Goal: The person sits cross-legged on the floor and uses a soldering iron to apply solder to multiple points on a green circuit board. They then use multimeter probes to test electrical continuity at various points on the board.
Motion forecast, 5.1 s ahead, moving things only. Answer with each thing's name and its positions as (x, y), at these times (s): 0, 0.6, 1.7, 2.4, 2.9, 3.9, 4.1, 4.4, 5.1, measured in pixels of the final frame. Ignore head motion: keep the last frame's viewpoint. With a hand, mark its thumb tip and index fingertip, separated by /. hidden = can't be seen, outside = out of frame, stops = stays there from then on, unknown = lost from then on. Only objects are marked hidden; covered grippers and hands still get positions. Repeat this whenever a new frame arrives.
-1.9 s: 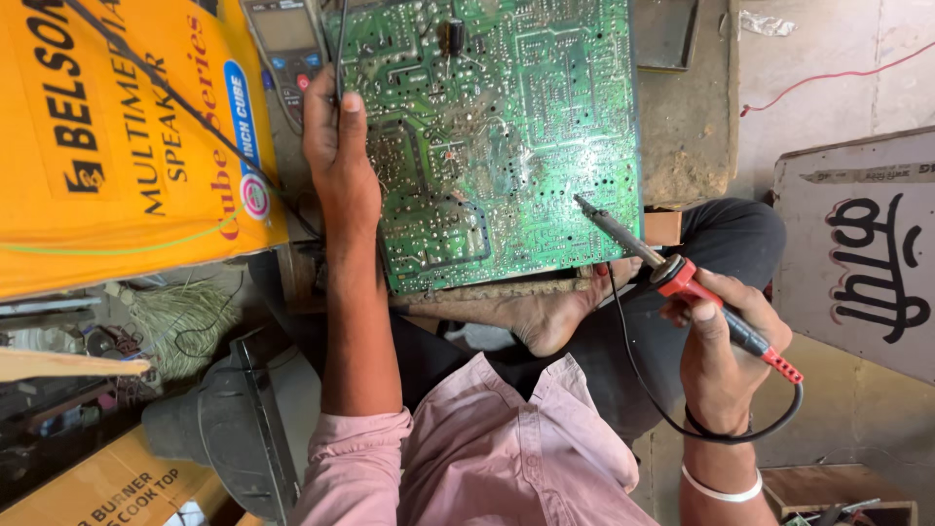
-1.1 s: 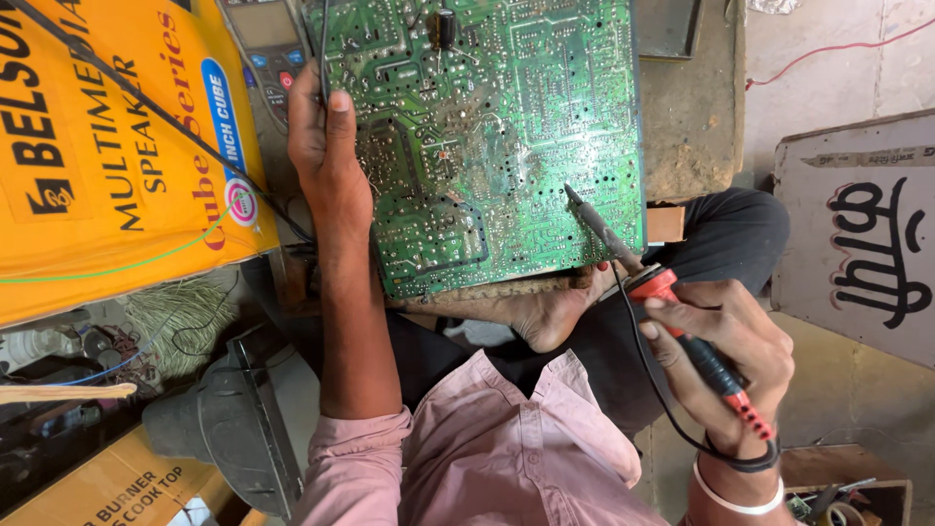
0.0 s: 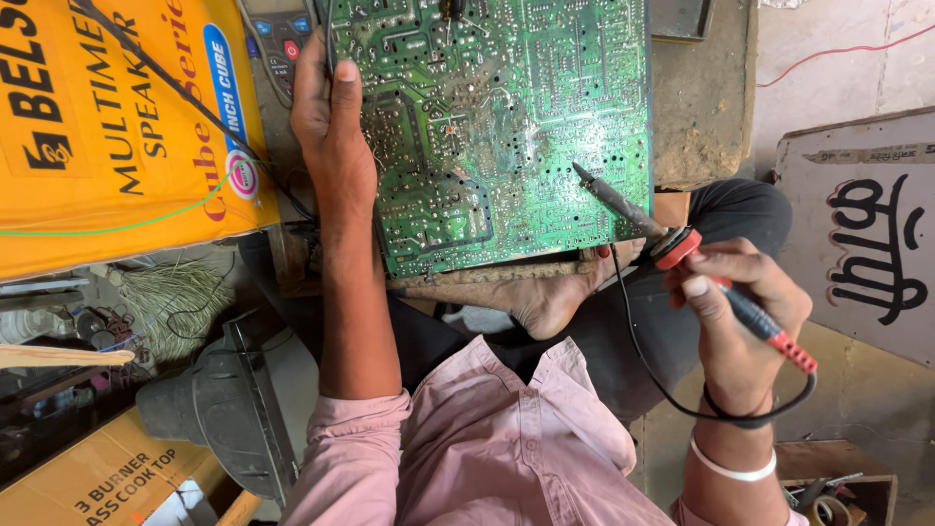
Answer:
red and black soldering iron: (679, 251) (688, 233) (677, 259) (674, 259) (669, 261) (670, 246) (675, 260) (675, 261) (685, 248)
right hand: (687, 278)/(693, 262) (736, 241)/(706, 237) (666, 290)/(700, 270) (661, 289)/(688, 269) (658, 294)/(689, 272) (669, 287)/(692, 262) (667, 288)/(701, 263) (664, 289)/(697, 265) (675, 279)/(710, 248)

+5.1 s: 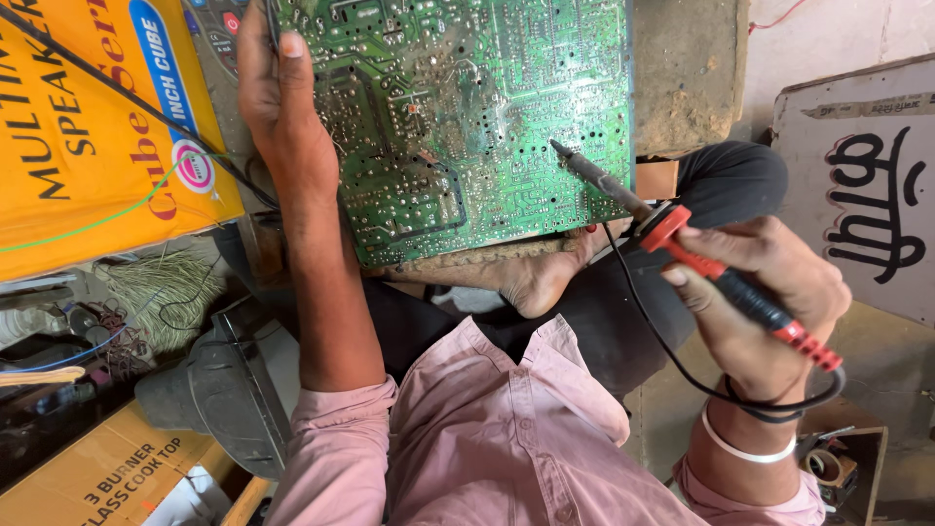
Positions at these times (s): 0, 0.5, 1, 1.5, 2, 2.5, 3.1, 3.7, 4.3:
red and black soldering iron: (668, 229) (664, 232) (752, 219) (731, 222) (729, 219) (729, 225) (721, 217) (739, 211) (742, 247)
large green circuit board: (470, 91) (465, 89) (463, 73) (459, 81) (459, 86) (458, 85) (450, 85) (451, 75) (461, 76)
left hand: (290, 51)/outside (289, 53)/(275, 0) (295, 38)/outside (290, 42)/outside (290, 51)/outside (289, 50)/outside (294, 39)/outside (292, 34)/outside (291, 26)/outside
right hand: (657, 263)/(695, 229) (658, 265)/(690, 240) (810, 236)/(766, 228) (782, 232)/(747, 231) (777, 226)/(741, 231) (765, 245)/(747, 234) (764, 226)/(738, 214) (781, 223)/(749, 214) (780, 269)/(748, 254)

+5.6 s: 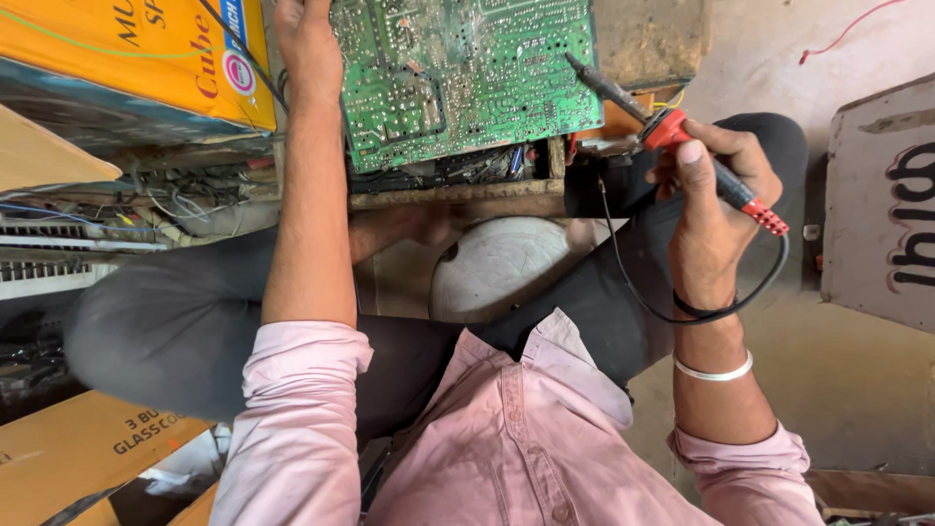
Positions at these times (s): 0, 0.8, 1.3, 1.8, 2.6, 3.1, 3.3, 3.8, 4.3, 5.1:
red and black soldering iron: (668, 131) (668, 111) outside outside outside outside outside outside outside outside
large green circuit board: hidden (462, 22) (450, 11) (449, 24) outside stops
right hand: (690, 143)/(686, 135) (701, 117)/(690, 120) outside outside outside outside outside outside outside outside

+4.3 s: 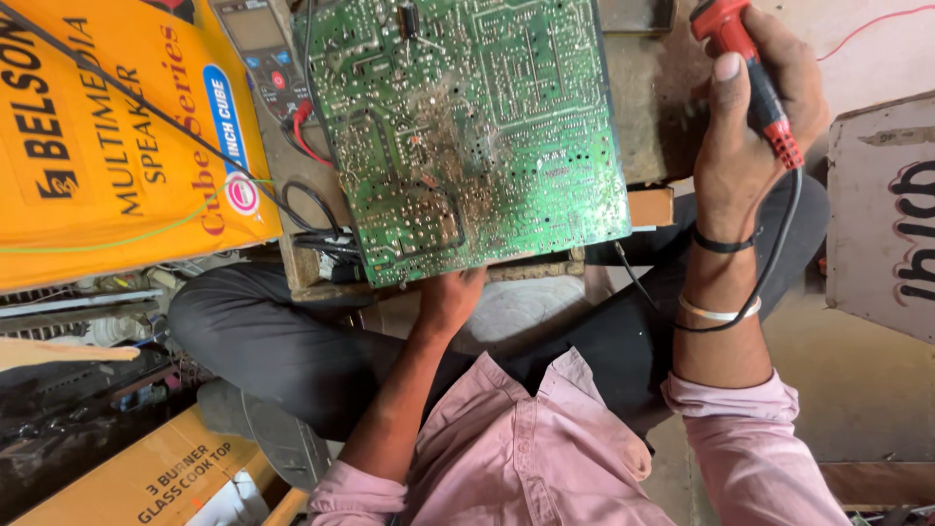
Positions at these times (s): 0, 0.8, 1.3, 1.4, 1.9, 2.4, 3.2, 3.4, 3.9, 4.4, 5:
red and black soldering iron: (723, 19) (745, 26) (743, 29) (742, 29) (745, 28) (743, 31) stops
small orange capacitor: hidden hidden (444, 297) (429, 321) (386, 173) (404, 72) (424, 92) (428, 94) (428, 101) stops
left hand: (487, 253)/(481, 235) (472, 262)/(464, 246) (434, 290)/(441, 283) (427, 305)/(436, 301) (382, 197)/(382, 159) (428, 96)/(408, 28) (420, 97)/(427, 74) (422, 99)/(433, 77) (409, 104)/(425, 71) (408, 117)/(429, 89) (407, 110)/(424, 81)
right hand: (730, 56)/(751, 23) (755, 68)/(774, 42) (745, 76)/(767, 42) (744, 74)/(767, 41) (741, 70)/(767, 41) (742, 73)/(771, 41) (731, 78)/(766, 47) (733, 70)/(768, 43) (731, 76)/(766, 43) (739, 70)/(768, 44) (739, 76)/(769, 50)

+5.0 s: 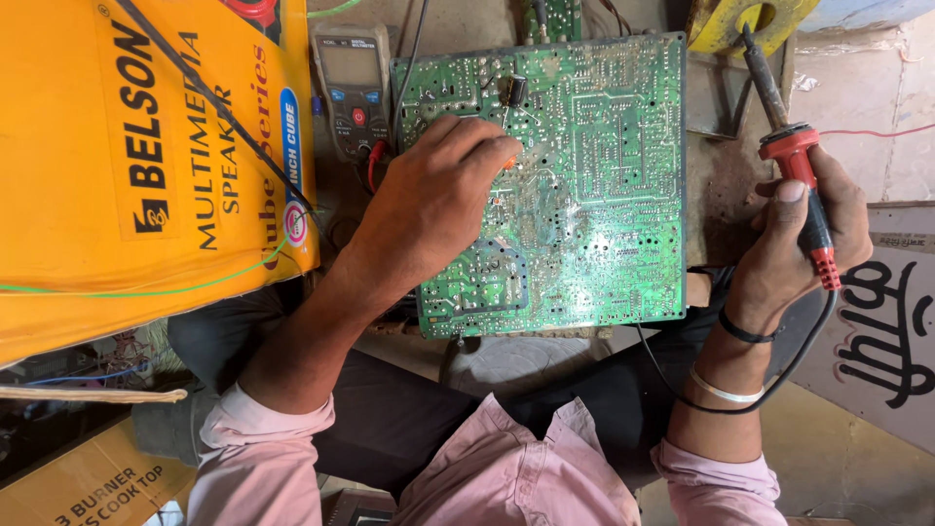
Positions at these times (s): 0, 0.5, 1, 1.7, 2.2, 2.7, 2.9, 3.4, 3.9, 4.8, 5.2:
red and black soldering iron: (790, 146) (786, 147) (756, 225) (636, 250) (636, 246) (609, 266) (591, 276) (597, 260) (598, 258) (664, 216) (635, 253)
small orange capacitor: (508, 164) (508, 159) (508, 165) (499, 179) stops
left hand: (488, 168)/(512, 144) (489, 164)/(511, 144) (504, 177)/(513, 149) (499, 183)/(507, 156) (499, 184)/(503, 157) (497, 182)/(503, 151) (497, 184)/(501, 156) (501, 183)/(499, 162) (504, 182)/(502, 168) stops
right hand: (791, 184)/(807, 161) (790, 180)/(806, 158) (785, 275)/(784, 238) (679, 269)/(661, 254) (683, 267)/(662, 255) (633, 285)/(640, 266) (602, 304)/(617, 281) (613, 290)/(626, 276) (622, 280)/(627, 276) (714, 232)/(689, 225) (651, 280)/(666, 252)

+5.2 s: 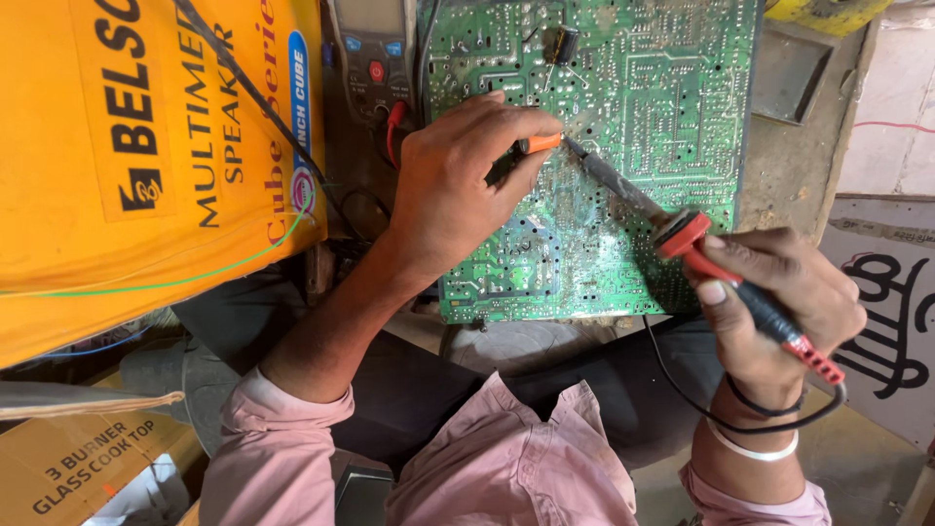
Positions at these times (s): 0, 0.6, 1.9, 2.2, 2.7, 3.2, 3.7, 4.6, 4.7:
right hand: (701, 268)/(718, 238) (687, 273)/(708, 243) (703, 274)/(719, 240) (699, 271)/(718, 234) (706, 264)/(719, 235) (724, 256)/(728, 229) (709, 264)/(711, 250) (753, 245)/(716, 232) (742, 252)/(711, 237)

